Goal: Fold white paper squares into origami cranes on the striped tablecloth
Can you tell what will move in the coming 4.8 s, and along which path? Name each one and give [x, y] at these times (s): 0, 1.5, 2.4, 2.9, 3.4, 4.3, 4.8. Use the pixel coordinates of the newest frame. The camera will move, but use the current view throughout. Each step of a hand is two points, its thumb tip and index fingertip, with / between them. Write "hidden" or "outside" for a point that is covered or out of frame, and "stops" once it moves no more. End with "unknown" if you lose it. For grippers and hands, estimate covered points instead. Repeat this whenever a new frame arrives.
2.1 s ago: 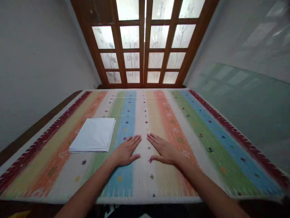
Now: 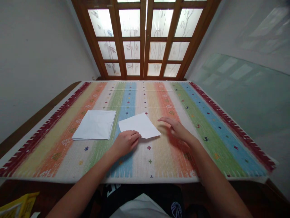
white paper square: [139, 126] [145, 127] [141, 126] [141, 126] [144, 128] [145, 126] [144, 130]
left hand: [138, 139]/[141, 140] [134, 130]/[139, 129] [141, 135]/[141, 135] [141, 136]/[142, 136] [143, 139]/[141, 137] [138, 128]/[136, 127] [136, 132]/[129, 116]
right hand: [165, 127]/[157, 122] [155, 134]/[150, 135] [153, 131]/[151, 125] [152, 132]/[149, 129] [155, 130]/[149, 133] [155, 131]/[156, 125] [156, 135]/[150, 133]

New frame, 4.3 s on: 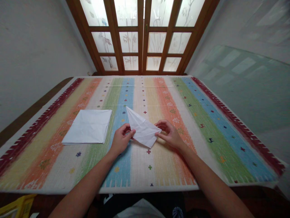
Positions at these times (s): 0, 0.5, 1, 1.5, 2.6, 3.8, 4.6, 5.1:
white paper square: [143, 129] [143, 132] [141, 130] [141, 129] [143, 130] [145, 136] [145, 138] [146, 140]
left hand: [136, 130]/[134, 129] [134, 134]/[126, 116] [136, 136]/[139, 137] [137, 136]/[139, 133] [135, 137]/[142, 138] [135, 140]/[143, 129] [136, 142]/[145, 129] [138, 146]/[143, 137]
right hand: [155, 133]/[156, 126] [156, 136]/[149, 135] [152, 136]/[151, 137] [152, 132]/[150, 130] [148, 136]/[149, 133] [148, 133]/[144, 132] [147, 137]/[141, 135] [146, 142]/[143, 140]

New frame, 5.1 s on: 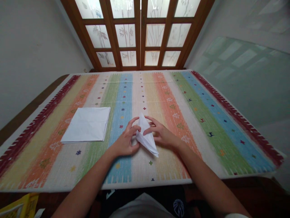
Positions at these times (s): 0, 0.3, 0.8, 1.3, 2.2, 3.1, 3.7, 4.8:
white paper square: [146, 137] [146, 140] [146, 146] [145, 137] [143, 131] [142, 125] [145, 132] [145, 135]
left hand: [138, 143]/[142, 133] [140, 145]/[145, 136] [137, 150]/[146, 146] [142, 154]/[145, 146] [142, 140]/[140, 135] [139, 131]/[130, 124] [137, 134]/[141, 129] [139, 138]/[141, 133]
right hand: [146, 138]/[143, 137] [148, 141]/[145, 141] [151, 143]/[148, 143] [155, 139]/[153, 139] [151, 134]/[154, 134] [147, 129]/[146, 128] [147, 148]/[144, 139] [148, 135]/[147, 135]

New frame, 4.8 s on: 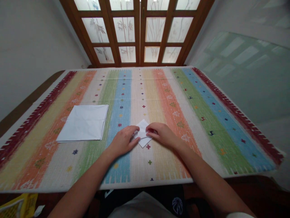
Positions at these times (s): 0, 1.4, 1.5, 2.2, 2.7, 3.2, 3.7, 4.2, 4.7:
left hand: [138, 137]/[140, 131] [139, 136]/[142, 122] [138, 135]/[143, 123] [138, 135]/[141, 129] [139, 137]/[139, 134] [136, 136]/[136, 138] [135, 141]/[138, 140] [137, 142]/[139, 139] [140, 142]/[143, 137]
right hand: [148, 134]/[146, 133] [148, 129]/[145, 127] [147, 130]/[144, 130] [146, 134]/[147, 132] [149, 137]/[151, 132] [152, 130]/[152, 137] [150, 136]/[149, 139] [152, 134]/[149, 140] [149, 136]/[146, 137]

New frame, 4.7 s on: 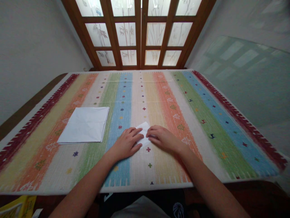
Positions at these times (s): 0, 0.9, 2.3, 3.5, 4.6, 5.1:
left hand: [141, 145]/[144, 140] [138, 138]/[141, 137] [139, 137]/[144, 130] [138, 137]/[141, 139] [142, 145]/[143, 128] [143, 145]/[142, 126]
right hand: [149, 138]/[147, 140] [148, 135]/[147, 136] [147, 134]/[142, 135] [150, 132]/[150, 133] [152, 131]/[148, 130] [149, 132]/[148, 127]

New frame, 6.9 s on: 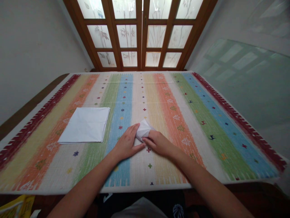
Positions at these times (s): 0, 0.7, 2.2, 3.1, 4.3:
white paper square: [144, 131] [144, 131] [143, 130] [144, 131] [138, 139]
left hand: [145, 145]/[141, 125] [143, 140]/[140, 124] [138, 136]/[139, 125] [136, 138]/[141, 124] [134, 135]/[138, 131]
right hand: [143, 139]/[144, 143] [143, 142]/[144, 142] [146, 141]/[141, 130] [149, 133]/[147, 128] [144, 139]/[138, 135]

